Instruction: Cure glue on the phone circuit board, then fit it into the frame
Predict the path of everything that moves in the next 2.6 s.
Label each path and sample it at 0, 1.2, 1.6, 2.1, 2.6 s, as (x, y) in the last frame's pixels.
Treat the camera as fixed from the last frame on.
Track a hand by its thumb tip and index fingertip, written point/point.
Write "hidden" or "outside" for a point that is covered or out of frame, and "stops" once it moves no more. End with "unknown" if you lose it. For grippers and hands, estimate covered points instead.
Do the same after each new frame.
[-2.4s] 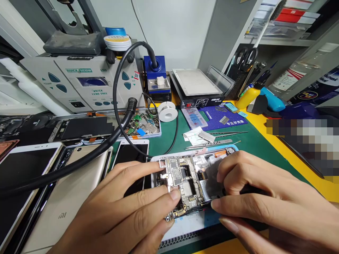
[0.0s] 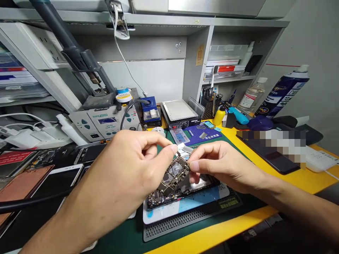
phone circuit board: (173, 174) (167, 170) (168, 169) (169, 169) (171, 168)
left hand: (179, 148)/(173, 162) (169, 152)/(167, 156) (170, 151)/(170, 160) stops
right hand: (192, 169)/(192, 170) (183, 168)/(184, 167) (181, 165)/(184, 166) (183, 168)/(186, 167) (183, 165)/(185, 166)

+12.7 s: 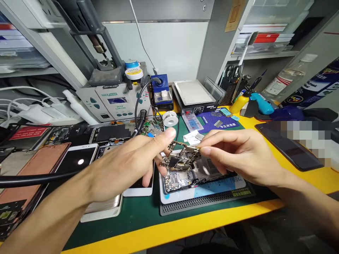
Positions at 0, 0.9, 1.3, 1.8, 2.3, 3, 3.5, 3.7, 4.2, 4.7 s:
right hand: (202, 158)/(201, 153) (203, 159)/(195, 156) (204, 160)/(196, 155) (202, 162)/(193, 154) (199, 161)/(191, 154) (194, 156)/(191, 155) (194, 158)/(192, 155) (194, 158)/(192, 156) (197, 157)/(193, 156) (201, 163)/(195, 155)

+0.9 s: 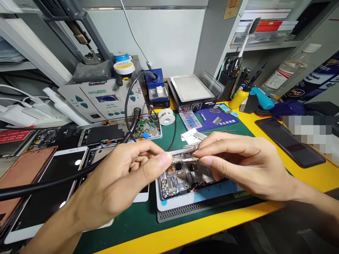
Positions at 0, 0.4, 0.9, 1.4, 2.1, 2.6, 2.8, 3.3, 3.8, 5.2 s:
phone circuit board: (183, 160) (183, 160) (177, 163) (180, 159) (173, 164) (174, 164) (174, 164) (177, 162) (178, 163) hidden
left hand: (174, 152)/(169, 166) (175, 151)/(166, 173) (163, 162)/(159, 168) unknown
right hand: (203, 163)/(194, 160) (203, 164)/(195, 158) (202, 165)/(192, 157) (198, 165)/(189, 158) (193, 159)/(189, 158) (193, 162)/(190, 158) (193, 162)/(191, 159) (196, 160)/(192, 159) (201, 167)/(194, 159) (204, 191)/(196, 176)

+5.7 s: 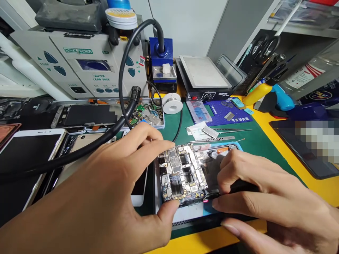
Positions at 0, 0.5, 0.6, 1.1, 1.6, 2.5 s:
phone circuit board: (181, 173) (174, 152) (174, 158) (180, 168) (179, 167) (180, 179)
left hand: (166, 191)/(177, 155) (160, 149)/(156, 170) (163, 149)/(163, 173) (166, 151)/(171, 174) (161, 153)/(167, 175) (158, 147)/(178, 182)
right hand: (228, 228)/(223, 222) (232, 200)/(229, 209) (229, 191)/(224, 190) (229, 195)/(215, 168) (243, 190)/(230, 168) (233, 195)/(216, 164)

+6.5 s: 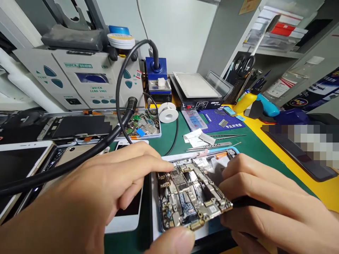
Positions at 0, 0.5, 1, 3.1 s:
right hand: (240, 219)/(233, 238) (236, 225)/(232, 238) (237, 216)/(243, 239) (241, 223)/(242, 244)

